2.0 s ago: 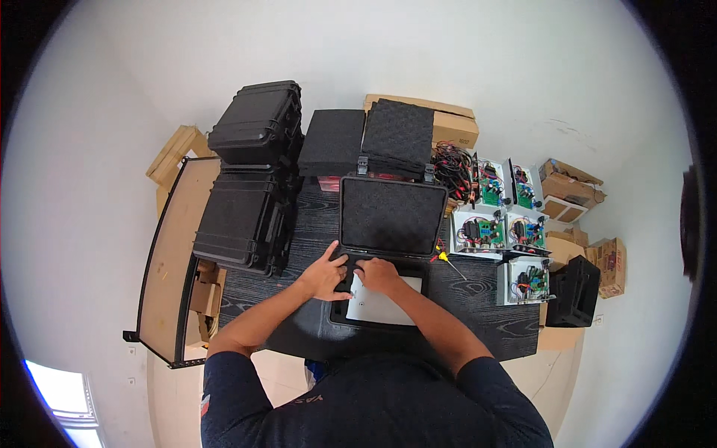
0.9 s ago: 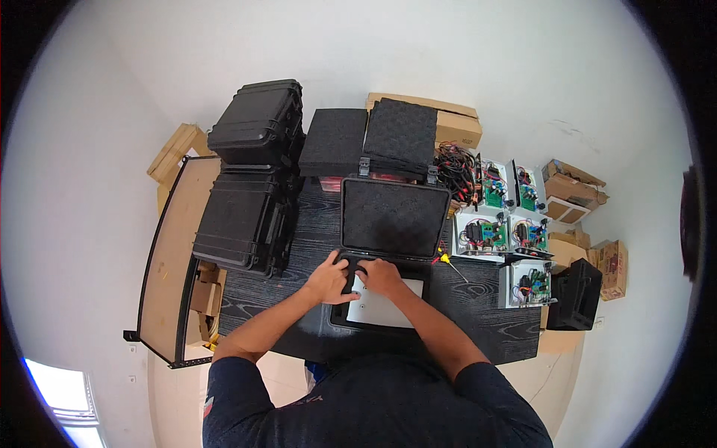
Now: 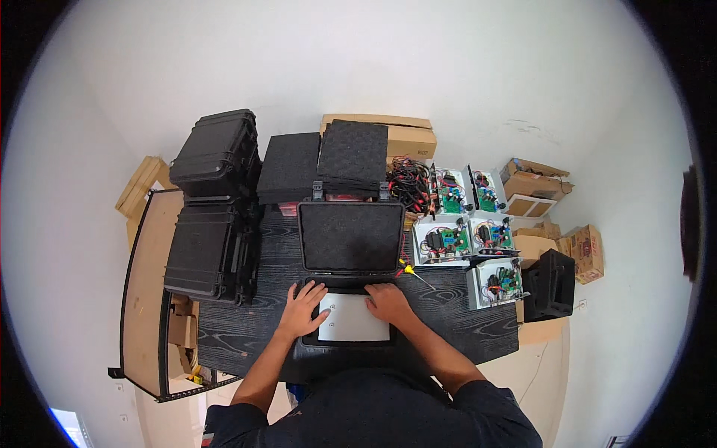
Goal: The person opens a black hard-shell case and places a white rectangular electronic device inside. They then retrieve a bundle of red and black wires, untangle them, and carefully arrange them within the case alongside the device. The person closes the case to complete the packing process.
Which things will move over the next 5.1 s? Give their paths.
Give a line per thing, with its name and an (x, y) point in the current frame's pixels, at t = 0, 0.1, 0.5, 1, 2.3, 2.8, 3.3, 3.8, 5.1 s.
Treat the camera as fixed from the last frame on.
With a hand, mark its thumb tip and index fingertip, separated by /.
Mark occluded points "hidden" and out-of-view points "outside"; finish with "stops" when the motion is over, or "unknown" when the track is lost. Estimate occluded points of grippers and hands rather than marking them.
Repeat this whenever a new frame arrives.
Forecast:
red and black wire with alligator clips: hidden hidden hidden (408, 172) (382, 297) (377, 297) (380, 294) (376, 301) (375, 288)
left hand: (329, 313)/(325, 290) (330, 314)/(325, 290) (333, 317)/(325, 293) (331, 315)/(325, 292) (371, 303)/(373, 300) (366, 303)/(369, 301) (365, 308)/(372, 302) (360, 296)/(367, 285) (326, 295)/(337, 306)
right hand: (367, 299)/(368, 289) (370, 299)/(370, 289) (418, 217)/(417, 219) (406, 175)/(407, 172) (388, 308)/(384, 296) (414, 220)/(415, 210) (431, 205)/(432, 192) (391, 304)/(392, 299) (418, 281)/(419, 278)

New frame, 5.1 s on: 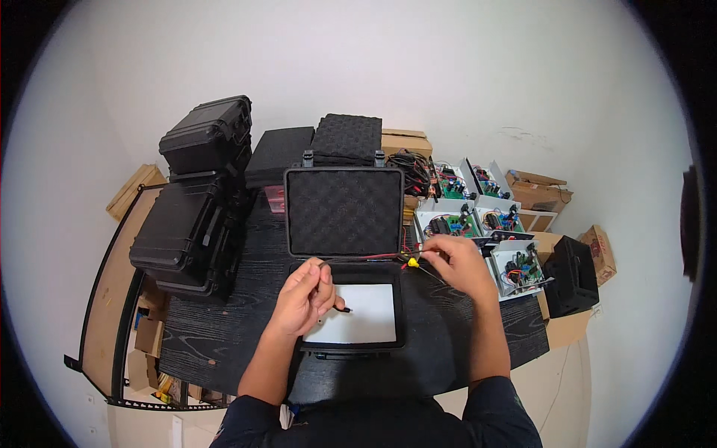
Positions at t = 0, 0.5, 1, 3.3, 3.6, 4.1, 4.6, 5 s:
red and black wire with alligator clips: (375, 258) (363, 255) (356, 269) (362, 269) (366, 265) (361, 256) (358, 255) (355, 261)
left hand: (311, 262)/(326, 277) (276, 239)/(291, 251) (258, 238)/(275, 246) (235, 237)/(251, 242) (244, 236)/(259, 242) (244, 238)/(260, 244) (238, 240)/(254, 247) (226, 244)/(243, 252)
right hand: (428, 255)/(429, 251) (437, 272)/(431, 269) (418, 271)/(415, 259) (443, 284)/(446, 280) (441, 296)/(446, 282) (433, 277)/(428, 270) (439, 276)/(431, 262) (443, 270)/(439, 271)

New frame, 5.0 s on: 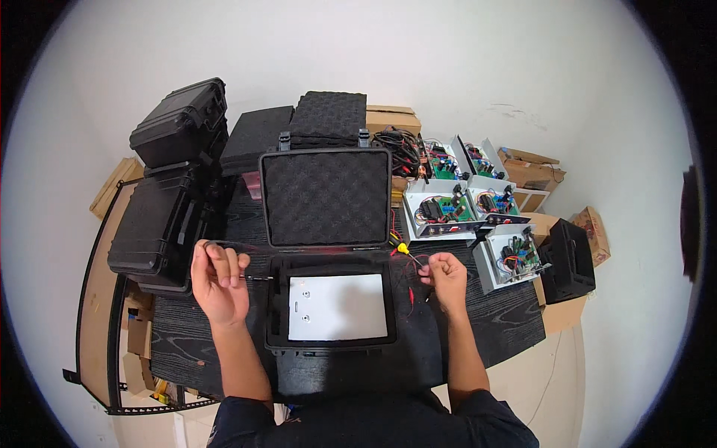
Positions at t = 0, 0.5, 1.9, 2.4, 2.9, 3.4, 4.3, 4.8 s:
red and black wire with alligator clips: (338, 253) (326, 252) (323, 267) (326, 273) (333, 271) (323, 249) (356, 265) (347, 283)
left hand: (196, 246)/(213, 254) (174, 243)/(187, 245) (199, 230)/(215, 243) (199, 230)/(217, 244) (209, 234)/(230, 246) (181, 238)/(195, 240) (340, 273)/(331, 250) (323, 259)/(327, 254)
right hand: (434, 256)/(430, 257) (478, 258)/(472, 262) (418, 273)/(436, 267) (402, 278)/(400, 271) (433, 268)/(445, 251) (411, 259)/(406, 264) (381, 272)/(376, 280) (417, 238)/(415, 236)

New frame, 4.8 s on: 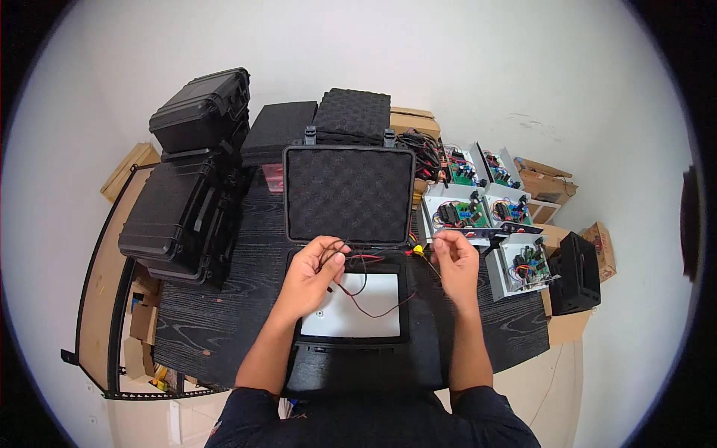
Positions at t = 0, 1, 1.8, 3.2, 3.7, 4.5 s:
red and black wire with alligator clips: (364, 280) (372, 266) (370, 263) (361, 254) (353, 265) (365, 281)
left hand: (343, 255)/(347, 250) (322, 236)/(331, 249) (331, 266)/(332, 265) (286, 226)/(296, 232) (291, 238)/(301, 245) (302, 244)/(311, 259)
right hand: (436, 240)/(433, 238) (410, 253)/(405, 252) (432, 265)/(427, 235) (478, 244)/(475, 244) (391, 283)/(399, 248) (470, 258)/(470, 251)

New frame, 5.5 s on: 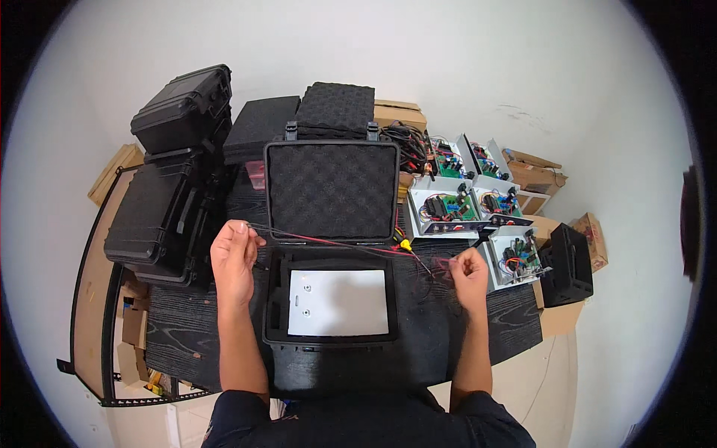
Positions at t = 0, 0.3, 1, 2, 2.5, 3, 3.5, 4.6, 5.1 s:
red and black wire with alligator clips: (353, 246) (356, 243) (355, 246) (342, 242) (336, 245) (324, 262) (323, 267) (340, 289) (335, 276)
left hand: (240, 221)/(252, 232) (243, 220)/(254, 232) (224, 220)/(234, 230) (173, 221)/(185, 229) (158, 226)/(170, 232) (136, 235)/(146, 242) (135, 238)/(145, 238) (222, 224)/(233, 225) (201, 221)/(205, 208)
right hand: (448, 260)/(457, 267) (459, 249)/(459, 255) (460, 250)/(462, 249) (491, 243)/(483, 252) (481, 240)/(473, 252) (448, 267)/(462, 264) (468, 235)/(450, 246) (455, 240)/(444, 242) (447, 269)/(452, 263)

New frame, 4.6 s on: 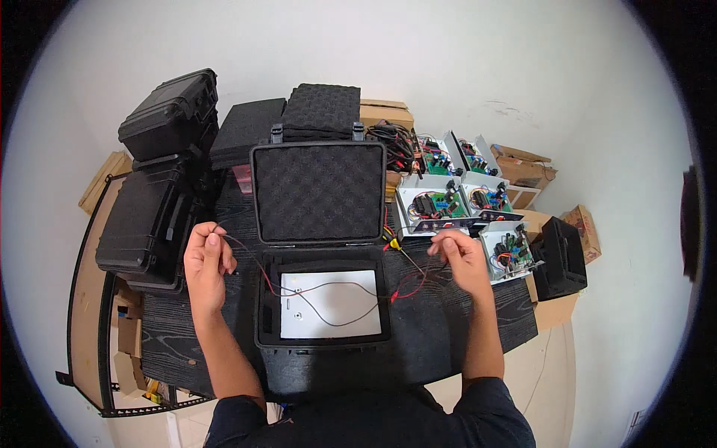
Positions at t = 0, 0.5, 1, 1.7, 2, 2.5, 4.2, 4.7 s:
red and black wire with alligator clips: (330, 291) (325, 278) (324, 275) (328, 274) (329, 273) (328, 271) (331, 276) (329, 277)
left hand: (211, 230)/(221, 230) (189, 228)/(193, 214) (187, 229)/(192, 214) (188, 228)/(190, 215) (188, 228)/(191, 215) (178, 230)/(181, 216) (168, 233)/(177, 227) (189, 234)/(206, 236)
right hand: (445, 237)/(434, 240) (439, 266)/(443, 260) (426, 299)/(434, 294) (426, 275)/(427, 280) (423, 287)/(422, 281) (434, 270)/(431, 272) (459, 270)/(449, 270) (459, 262)/(451, 255)

